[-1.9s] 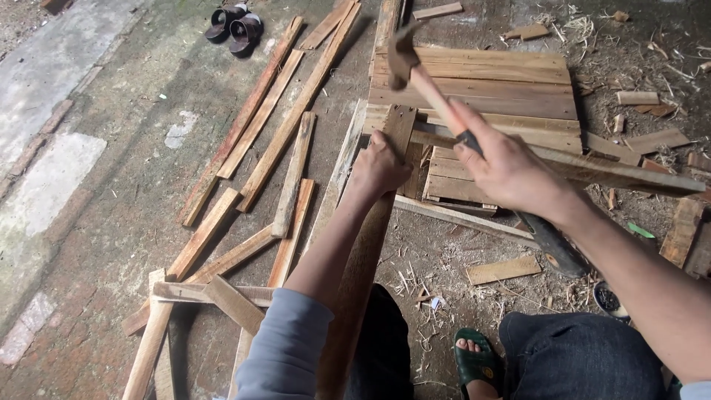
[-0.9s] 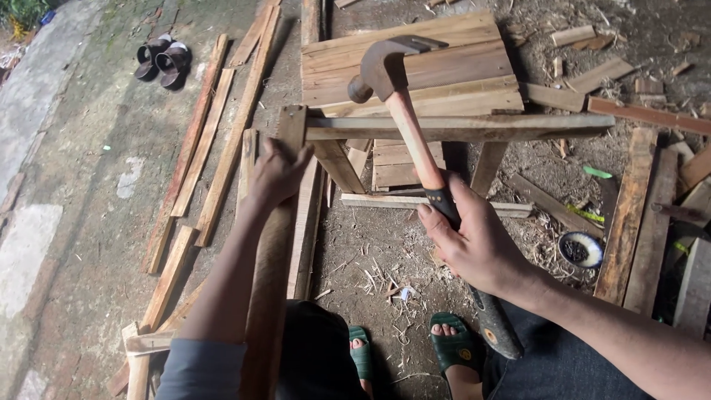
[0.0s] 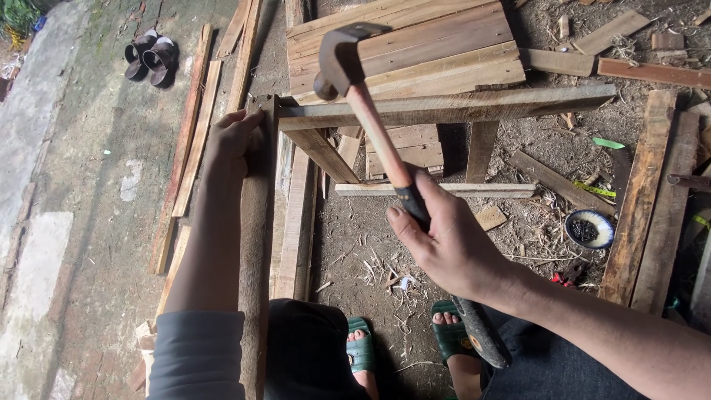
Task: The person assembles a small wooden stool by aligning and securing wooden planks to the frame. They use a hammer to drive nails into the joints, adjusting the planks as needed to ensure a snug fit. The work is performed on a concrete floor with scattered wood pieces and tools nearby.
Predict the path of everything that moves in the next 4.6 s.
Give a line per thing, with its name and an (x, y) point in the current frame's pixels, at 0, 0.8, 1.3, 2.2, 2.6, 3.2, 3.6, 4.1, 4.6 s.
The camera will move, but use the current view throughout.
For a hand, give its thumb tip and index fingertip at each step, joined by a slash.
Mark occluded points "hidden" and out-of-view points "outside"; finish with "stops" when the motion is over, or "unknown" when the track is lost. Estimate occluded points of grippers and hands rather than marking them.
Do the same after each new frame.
claw hammer: (412, 200) (389, 205) (372, 185) (341, 172) (326, 180) (323, 180) (327, 179) (326, 171) (296, 153)
long brown wooden plank: (257, 250) (260, 257) (282, 260) (297, 245) (300, 244) (254, 289) (249, 302) (266, 291) (269, 290)
wooden stool side frame: (447, 109) (445, 113) (446, 113) (438, 117) (443, 116) (391, 146) (396, 145) (406, 136) (401, 137)
left hand: (263, 110)/(249, 111) (267, 113)/(255, 121) (275, 111)/(264, 106) (284, 103)/(274, 97) (288, 100)/(275, 97) (289, 211)/(234, 160) (280, 226)/(242, 177) (290, 214)/(261, 198) (289, 215)/(263, 200)
right hand: (399, 217)/(386, 177) (383, 216)/(371, 189) (360, 191)/(350, 160) (333, 175)/(318, 134) (318, 186)/(298, 139) (317, 185)/(296, 137) (322, 186)/(299, 138) (319, 175)/(300, 133) (283, 146)/(258, 111)

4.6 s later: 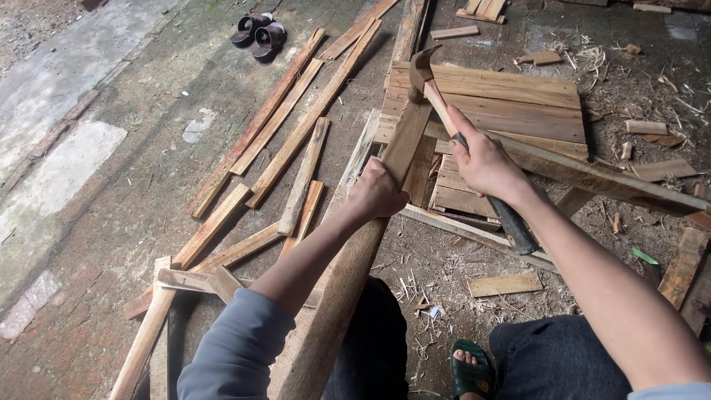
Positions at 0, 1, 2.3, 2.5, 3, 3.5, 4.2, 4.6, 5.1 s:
claw hammer: (464, 149) (490, 117) (481, 154) (507, 112) (483, 130) (498, 139) (543, 306) (610, 317) (585, 337)
long brown wooden plank: (355, 256) (354, 255) (364, 256) (360, 255) (363, 255) (361, 255) (357, 248) (375, 244) (381, 224)
wooden stool side frame: (561, 168) (566, 174) (570, 175) (577, 177) (572, 177) (568, 178) (580, 172) (610, 175) (598, 172)
left hand: (404, 199)/(381, 180) (391, 200)/(380, 186) (402, 205)/(381, 186) (402, 208)/(381, 189) (405, 208)/(385, 190) (401, 209)/(382, 192) (413, 206)/(386, 186) (441, 197)/(402, 189) (434, 190)/(399, 187)
right hand: (460, 140)/(450, 107) (477, 122)/(487, 62) (475, 152)/(466, 117) (496, 108)/(495, 59) (475, 133)/(467, 90) (492, 139)/(485, 100) (513, 286)/(514, 301) (581, 310)/(574, 321) (572, 337)/(588, 327)

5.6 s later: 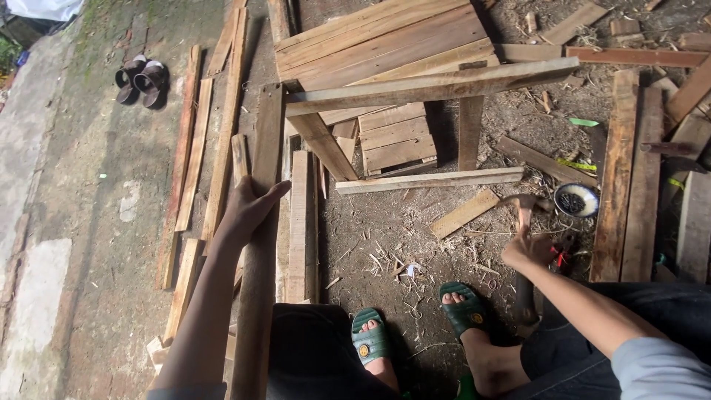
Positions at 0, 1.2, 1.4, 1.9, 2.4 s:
claw hammer: (523, 251) (491, 204) (491, 204) hidden hidden
long brown wooden plank: (260, 244) (276, 234) (284, 236) (278, 242) (278, 243)
wooden stool side frame: (431, 89) (429, 98) (428, 101) (419, 103) (416, 101)
left hand: (291, 187)/(267, 192) (283, 182)/(287, 206) (286, 195)/(290, 217) (274, 199)/(281, 215) (271, 164)/(277, 176)
right hand: (509, 248)/(517, 225) (295, 134)/(263, 88) (301, 126)/(269, 92) (291, 128)/(276, 105) (284, 134)/(273, 114)

